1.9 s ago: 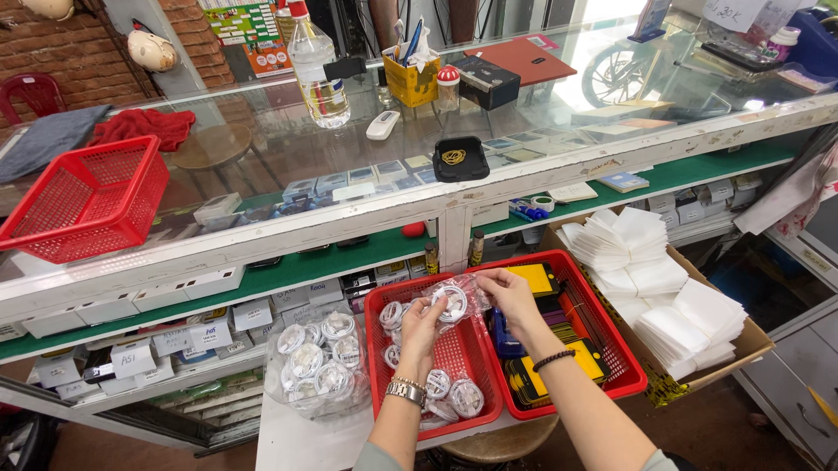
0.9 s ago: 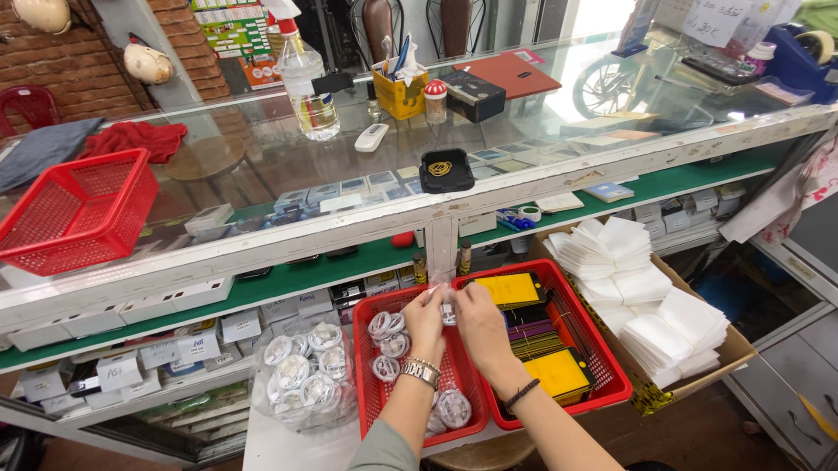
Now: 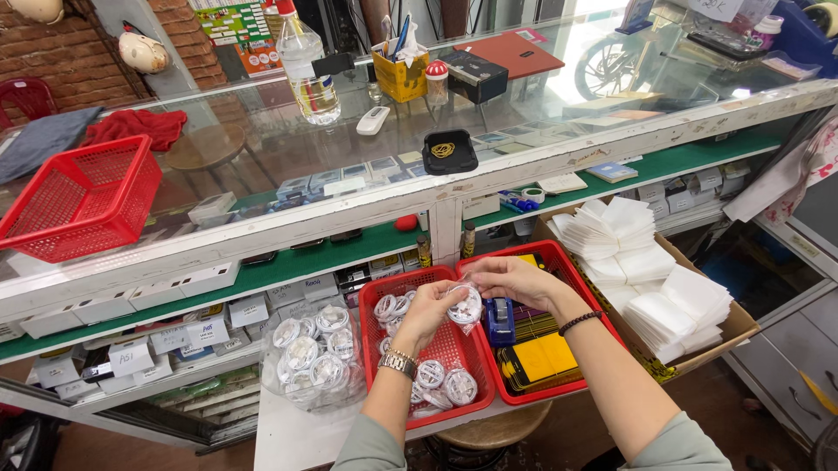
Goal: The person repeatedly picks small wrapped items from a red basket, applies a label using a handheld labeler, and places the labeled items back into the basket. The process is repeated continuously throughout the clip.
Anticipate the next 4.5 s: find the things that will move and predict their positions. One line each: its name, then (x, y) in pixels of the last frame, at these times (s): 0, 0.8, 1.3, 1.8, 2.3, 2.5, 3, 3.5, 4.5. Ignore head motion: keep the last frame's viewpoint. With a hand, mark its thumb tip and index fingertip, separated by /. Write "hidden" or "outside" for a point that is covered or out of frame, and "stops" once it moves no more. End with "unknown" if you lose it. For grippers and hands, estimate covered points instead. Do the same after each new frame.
coiled white cable in clear bag: (463, 304) (454, 289) (462, 290) (488, 290) (478, 280) (473, 284) (473, 291) (482, 288) (466, 290)
left hand: (470, 286)/(476, 285) (453, 267)/(459, 267) (467, 275)/(467, 271) (498, 270)/(501, 269) (488, 261)/(493, 262) (483, 263)/(487, 263) (479, 271)/(484, 269) (487, 269)/(494, 271) (473, 271)/(481, 274)
right hand: (473, 276)/(460, 272) (455, 308)/(457, 282) (509, 268)/(503, 277) (497, 291)/(505, 307) (492, 299)/(495, 312) (492, 296)/(492, 310) (496, 280)/(499, 299) (499, 300)/(500, 317) (486, 311)/(496, 322)

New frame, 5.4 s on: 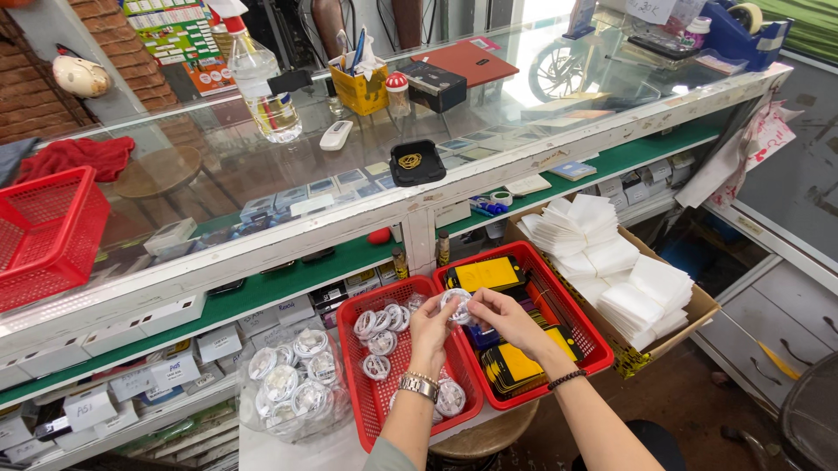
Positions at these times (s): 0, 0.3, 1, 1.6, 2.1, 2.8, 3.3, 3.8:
coiled white cable in clear bag: (457, 306) (460, 310) (461, 304) (454, 306) (455, 308) (439, 294) (378, 309) (259, 355)
left hand: (459, 294)/(455, 288) (463, 304)/(458, 295) (465, 301)/(459, 295) (451, 293)/(452, 292) (450, 293)/(450, 293) (431, 287)/(435, 278) (368, 299)/(363, 288) (261, 339)/(246, 335)
right hand: (470, 306)/(470, 317) (470, 308)/(473, 318) (466, 302)/(478, 306) (458, 305)/(476, 308) (466, 308)/(468, 299) (447, 295)/(450, 287) (396, 299)/(392, 297) (370, 304)/(366, 304)

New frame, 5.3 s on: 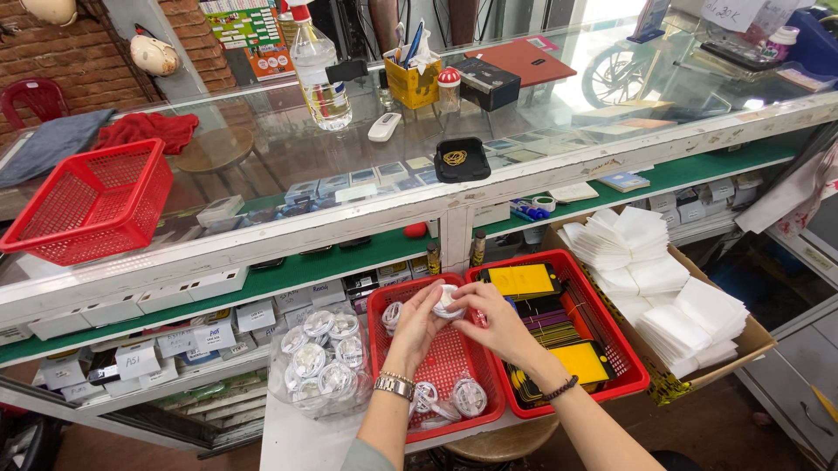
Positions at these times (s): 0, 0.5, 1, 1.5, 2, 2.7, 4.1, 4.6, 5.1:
coiled white cable in clear bag: (448, 302) (450, 306) (446, 313) (455, 321) (447, 316) (458, 324) (506, 315) stops
left hand: (437, 285)/(448, 279) (438, 295)/(447, 283) (435, 302)/(444, 291) (452, 300)/(452, 288) (435, 286)/(448, 284) (457, 305)/(464, 308) (525, 293)/(526, 300) (525, 292)/(527, 296) (517, 297)/(516, 299)
right hand: (461, 318)/(459, 303) (461, 305)/(463, 289) (463, 291)/(464, 294) (464, 309)/(459, 297) (463, 328)/(449, 306) (458, 306)/(457, 303) (522, 315)/(526, 329) (527, 338)/(535, 346) (530, 337)/(540, 343)

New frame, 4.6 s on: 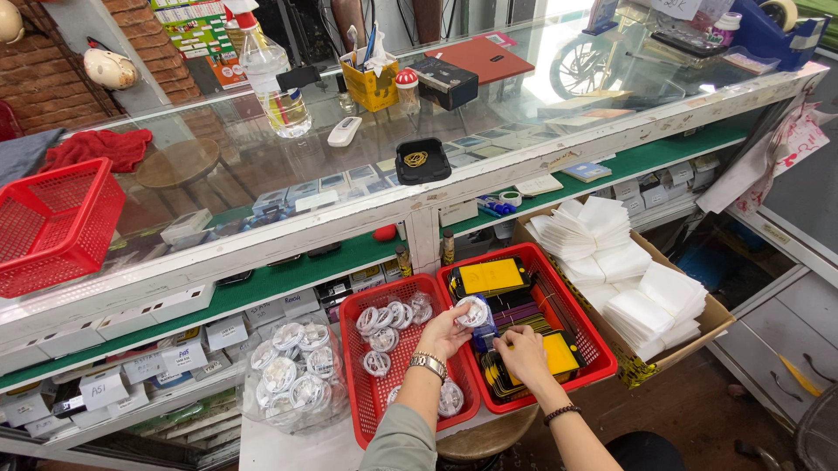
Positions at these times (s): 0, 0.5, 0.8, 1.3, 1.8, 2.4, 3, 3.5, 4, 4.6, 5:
coiled white cable in clear bag: (471, 311) (468, 313) (457, 313) (438, 314) (435, 319) (419, 316) (401, 323) (320, 321) (234, 351) hidden hidden
coiled white cable in clear bag: (449, 398) (449, 398) (449, 398) (449, 398) (449, 398) (449, 398) (449, 398) (449, 398) (439, 394) (399, 319) (426, 320)
left hand: (478, 289)/(483, 293) (471, 295)/(473, 297) (459, 297)/(462, 296) (440, 312)/(441, 303) (437, 320)/(436, 308) (412, 297)/(422, 305) (394, 298)/(403, 303) (311, 301)/(317, 306) (280, 347)/(252, 335) (371, 313)/(381, 295) (416, 325)/(417, 298)
right hand: (485, 334)/(494, 341) (489, 332)/(500, 337) (471, 319)/(472, 323) (446, 316)/(448, 322) (437, 317)/(447, 324) (423, 320)/(444, 321) (408, 329)/(409, 322) (347, 339)/(343, 298) (407, 389)/(397, 375) (386, 307)/(380, 304) (434, 280)/(428, 276)

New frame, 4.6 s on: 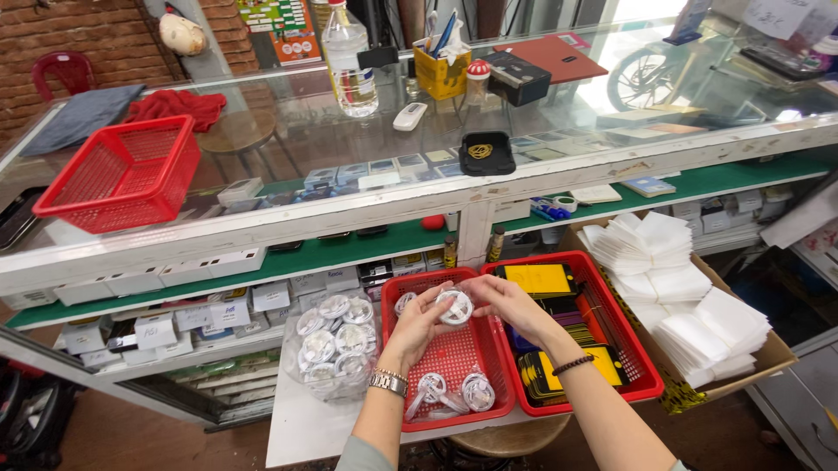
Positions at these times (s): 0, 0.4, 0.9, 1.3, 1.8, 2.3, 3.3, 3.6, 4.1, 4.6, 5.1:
coiled white cable in clear bag: (453, 307) (481, 312) (476, 310) (473, 302) (484, 312) (471, 307) (517, 299) (519, 298) (520, 299) (503, 299) (505, 304)
left hand: (454, 294)/(459, 279) (494, 312)/(494, 287) (479, 275)/(487, 274) (491, 285)/(495, 276) (498, 298)/(499, 300) (474, 288)/(482, 292) (534, 272)/(533, 279) (534, 273)/(533, 278) (535, 274)/(532, 280) (513, 280)/(515, 280) (512, 296)/(512, 291)
right hand: (470, 290)/(460, 287) (515, 272)/(506, 267) (495, 310)/(492, 296) (497, 324)/(486, 298) (496, 291)/(495, 286) (490, 313)/(478, 290) (531, 300)/(536, 316) (537, 310)/(534, 316) (536, 330)/(545, 340) (539, 309)/(534, 315) (518, 304)/(519, 312)

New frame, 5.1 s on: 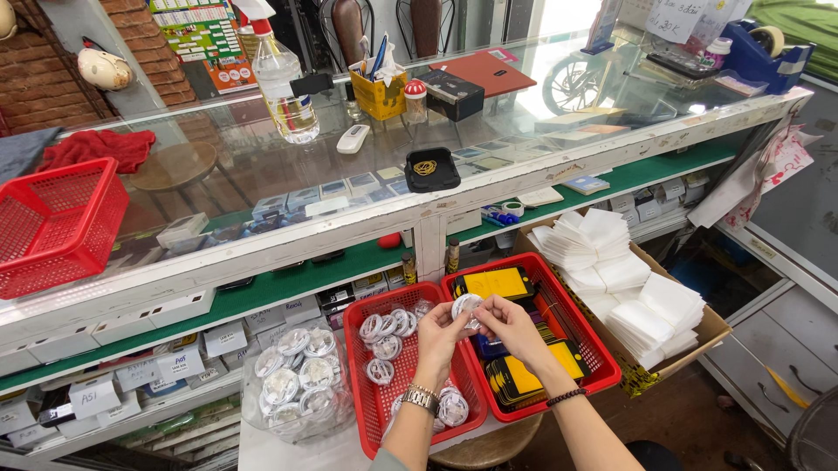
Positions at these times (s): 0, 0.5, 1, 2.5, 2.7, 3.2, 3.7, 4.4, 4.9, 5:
coiled white cable in clear bag: (467, 313) (463, 317) (462, 318) (446, 317) (444, 313) (413, 313) (267, 362) hidden hidden hidden
left hand: (469, 305)/(470, 300) (472, 312)/(465, 308) (469, 310)/(467, 308) (449, 306)/(449, 308) (441, 302)/(443, 300) (412, 305)/(412, 302) (277, 364)/(255, 340) (377, 303)/(369, 289) (394, 311)/(389, 305) (383, 310)/(378, 303)
right hand: (476, 312)/(479, 320) (467, 314)/(473, 320) (466, 316)/(480, 327) (455, 316)/(454, 304) (460, 299)/(452, 294) (420, 290)/(413, 291) (387, 286)/(383, 290) (381, 304)/(377, 284) (385, 325)/(376, 299) (373, 319)/(365, 301)

